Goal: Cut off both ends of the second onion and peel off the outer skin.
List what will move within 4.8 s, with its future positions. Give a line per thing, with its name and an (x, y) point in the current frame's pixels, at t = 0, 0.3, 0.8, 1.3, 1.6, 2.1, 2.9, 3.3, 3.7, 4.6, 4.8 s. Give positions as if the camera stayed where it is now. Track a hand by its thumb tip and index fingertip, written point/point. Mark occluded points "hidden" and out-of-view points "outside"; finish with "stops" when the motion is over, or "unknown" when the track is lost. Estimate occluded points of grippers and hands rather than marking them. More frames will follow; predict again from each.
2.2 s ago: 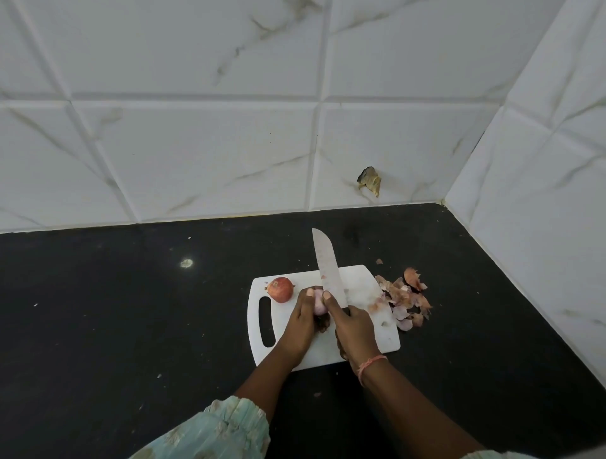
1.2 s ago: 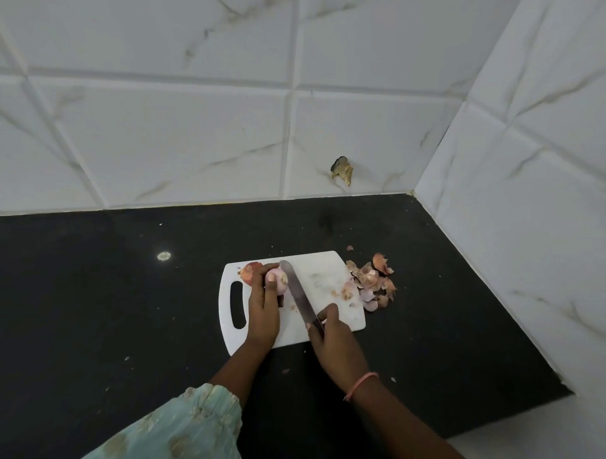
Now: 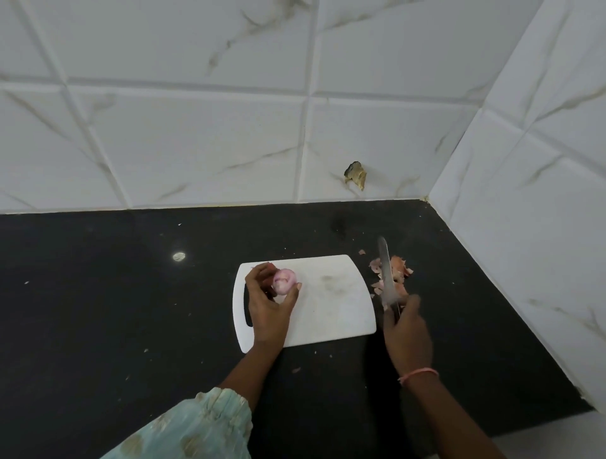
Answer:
kitchen knife with black handle: (389, 289) (338, 285) (351, 263) (296, 290) (276, 289) (365, 282) (340, 286) (380, 278) (358, 282) (356, 295) (356, 288)
small pink peeled onion: (283, 281) (262, 304) (261, 298) stops
small reddish onion: (264, 273) (264, 273) (264, 273) (244, 250) (229, 244) (246, 263) (240, 272) (238, 282) (291, 251) (320, 272) (338, 276)
left hand: (300, 287)/(272, 266) (284, 308)/(258, 294) (242, 282)/(235, 260) (255, 253)/(243, 243) (234, 244)/(224, 239) (247, 259)/(243, 258) (244, 268)/(236, 267) (242, 280)/(226, 276) (303, 267)/(287, 237) (320, 262)/(325, 277) (330, 257)/(347, 271)
right hand: (388, 308)/(398, 304) (338, 299)/(345, 295) (348, 282)/(352, 280) (296, 300)/(300, 295) (283, 295)/(285, 289) (371, 292)/(372, 290) (344, 297)/(345, 295) (377, 301)/(383, 288) (359, 293)/(360, 291) (360, 313)/(363, 297) (355, 287)/(361, 268)

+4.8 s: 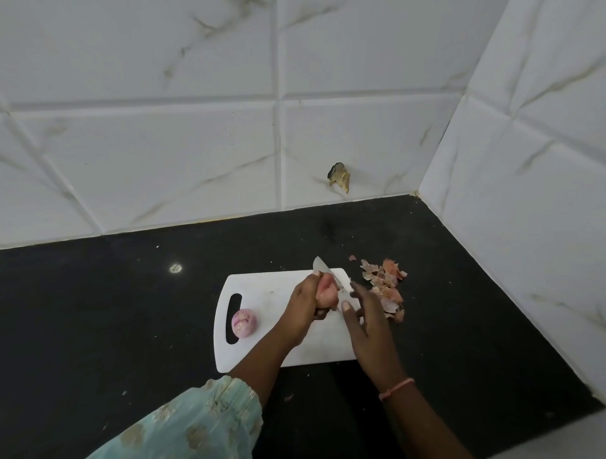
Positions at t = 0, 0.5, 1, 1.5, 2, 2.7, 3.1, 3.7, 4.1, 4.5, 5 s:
kitchen knife with black handle: (347, 301) (351, 312) (351, 312) (351, 312) (351, 312) (351, 312) (351, 312) (347, 307) (357, 291) (334, 301) (330, 300)
small reddish onion: (326, 292) (368, 280) (410, 282) (388, 270) (359, 270) (329, 273) (337, 288) (311, 297) stops
left hand: (316, 271)/(336, 284) (359, 256)/(358, 280) (381, 266)/(379, 265) (393, 276)/(390, 258) (360, 269)/(368, 261) (341, 263)/(350, 267) (331, 267)/(350, 293) (326, 306)/(316, 284) (325, 310)/(305, 289) (315, 306)/(311, 288) (318, 307)/(310, 285)
right hand: (344, 303)/(349, 281) (391, 270)/(379, 264) (427, 272)/(405, 263) (399, 260)/(391, 252) (400, 271)/(401, 253) (340, 283)/(341, 267) (351, 271)/(345, 271) (348, 329)/(352, 309) (363, 304)/(361, 300) (337, 313)/(340, 315) (334, 312)/(338, 314)

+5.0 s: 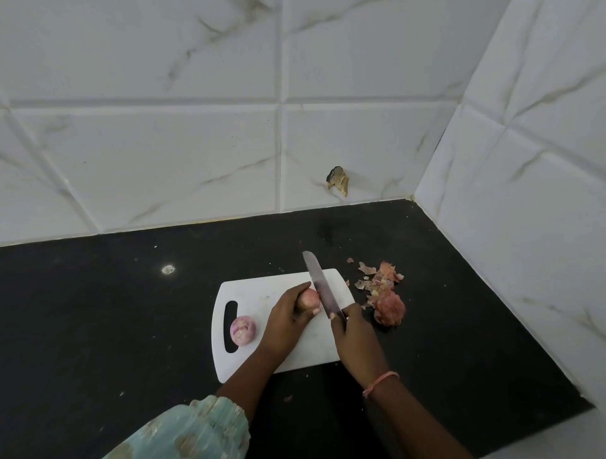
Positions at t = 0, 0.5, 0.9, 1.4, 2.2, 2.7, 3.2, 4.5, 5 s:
kitchen knife with black handle: (329, 302) (330, 302) (326, 301) (322, 299) (321, 309) (322, 311) (367, 286) (328, 304) (325, 303)
left hand: (317, 309)/(309, 286) (321, 315)/(312, 291) (319, 318)/(309, 293) (318, 316)/(308, 294) (319, 315)/(306, 294) (290, 292)/(297, 283) (313, 311)/(305, 285) (313, 314)/(305, 290) (310, 313)/(306, 290)
right hand: (333, 313)/(337, 316) (334, 310)/(339, 326) (331, 311)/(335, 324) (324, 306)/(331, 313) (322, 318)/(331, 328) (324, 319)/(330, 328) (371, 305)/(375, 307) (333, 320)/(336, 327) (329, 313)/(335, 313)

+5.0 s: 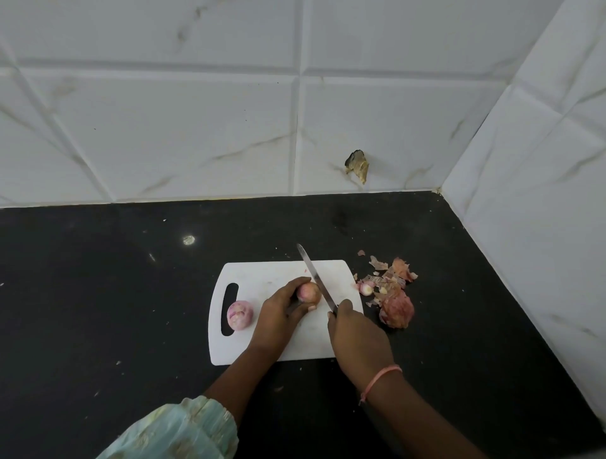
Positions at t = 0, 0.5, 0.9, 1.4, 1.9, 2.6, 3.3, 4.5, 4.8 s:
kitchen knife with black handle: (328, 296) (325, 290) (330, 298) (326, 301) (325, 303) (344, 297) (318, 319) stops
small reddish onion: (309, 293) (309, 294) (313, 296) (311, 296) (297, 289) (295, 287) (299, 292) (298, 293) (303, 284)
left hand: (311, 305)/(309, 281) (311, 304)/(310, 281) (316, 306)/(316, 282) (318, 307)/(311, 287) (294, 286)/(295, 273) (297, 282)/(302, 282) (298, 284)/(305, 290) (294, 280)/(301, 288) (294, 266)/(312, 279)
right hand: (330, 308)/(337, 308) (328, 304)/(335, 307) (330, 313)/(336, 317) (328, 316)/(336, 318) (328, 314)/(335, 319) (348, 312)/(351, 298) (327, 297)/(330, 289) (356, 305)/(359, 287) (313, 295)/(313, 276)

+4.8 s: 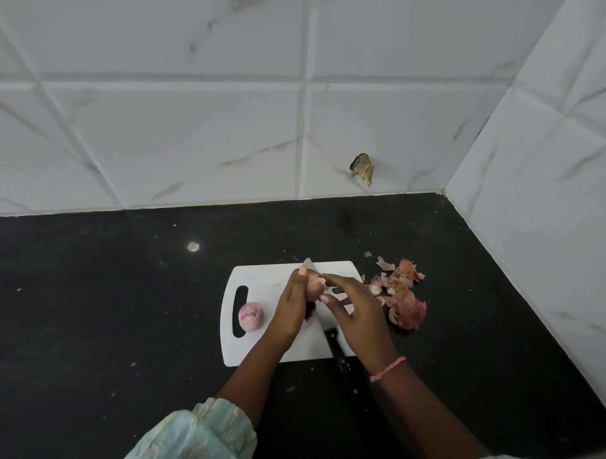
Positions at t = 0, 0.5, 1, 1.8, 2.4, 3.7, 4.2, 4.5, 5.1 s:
small reddish onion: (312, 285) (328, 282) (333, 273) (352, 268) (351, 268) (357, 270) (365, 267) (363, 269) (375, 267)
left hand: (304, 267)/(321, 279) (325, 273)/(335, 266) (332, 270)/(336, 265) (344, 268)/(353, 260) (343, 258)/(363, 271) (339, 262)/(355, 261) (348, 261)/(348, 276) (341, 264)/(343, 276) (360, 259)/(365, 246)
right hand: (324, 294)/(323, 276) (343, 281)/(345, 278) (346, 276)/(344, 278) (351, 265)/(349, 259) (350, 267)/(352, 270) (346, 285)/(354, 254) (352, 278)/(359, 250) (354, 272)/(357, 256) (392, 252)/(352, 260)

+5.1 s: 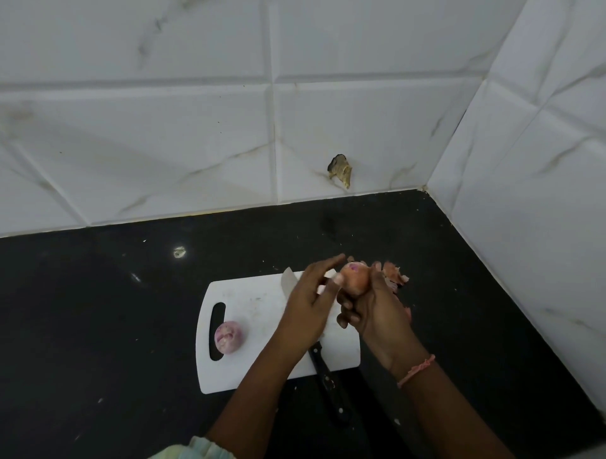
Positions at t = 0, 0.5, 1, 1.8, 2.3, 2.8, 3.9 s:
small reddish onion: (354, 278) (336, 277) (332, 277) (324, 276) (319, 278) (319, 278) (331, 277)
left hand: (338, 271)/(343, 256) (346, 294)/(335, 260) (347, 294)/(332, 258) (337, 285)/(327, 256) (314, 265)/(326, 260) (306, 262)/(327, 260) (348, 291)/(335, 256)
right hand: (371, 262)/(331, 272) (350, 277)/(346, 263) (351, 274)/(350, 272) (369, 276)/(363, 274) (324, 288)/(329, 266) (329, 281)/(333, 273) (350, 269)/(344, 271)

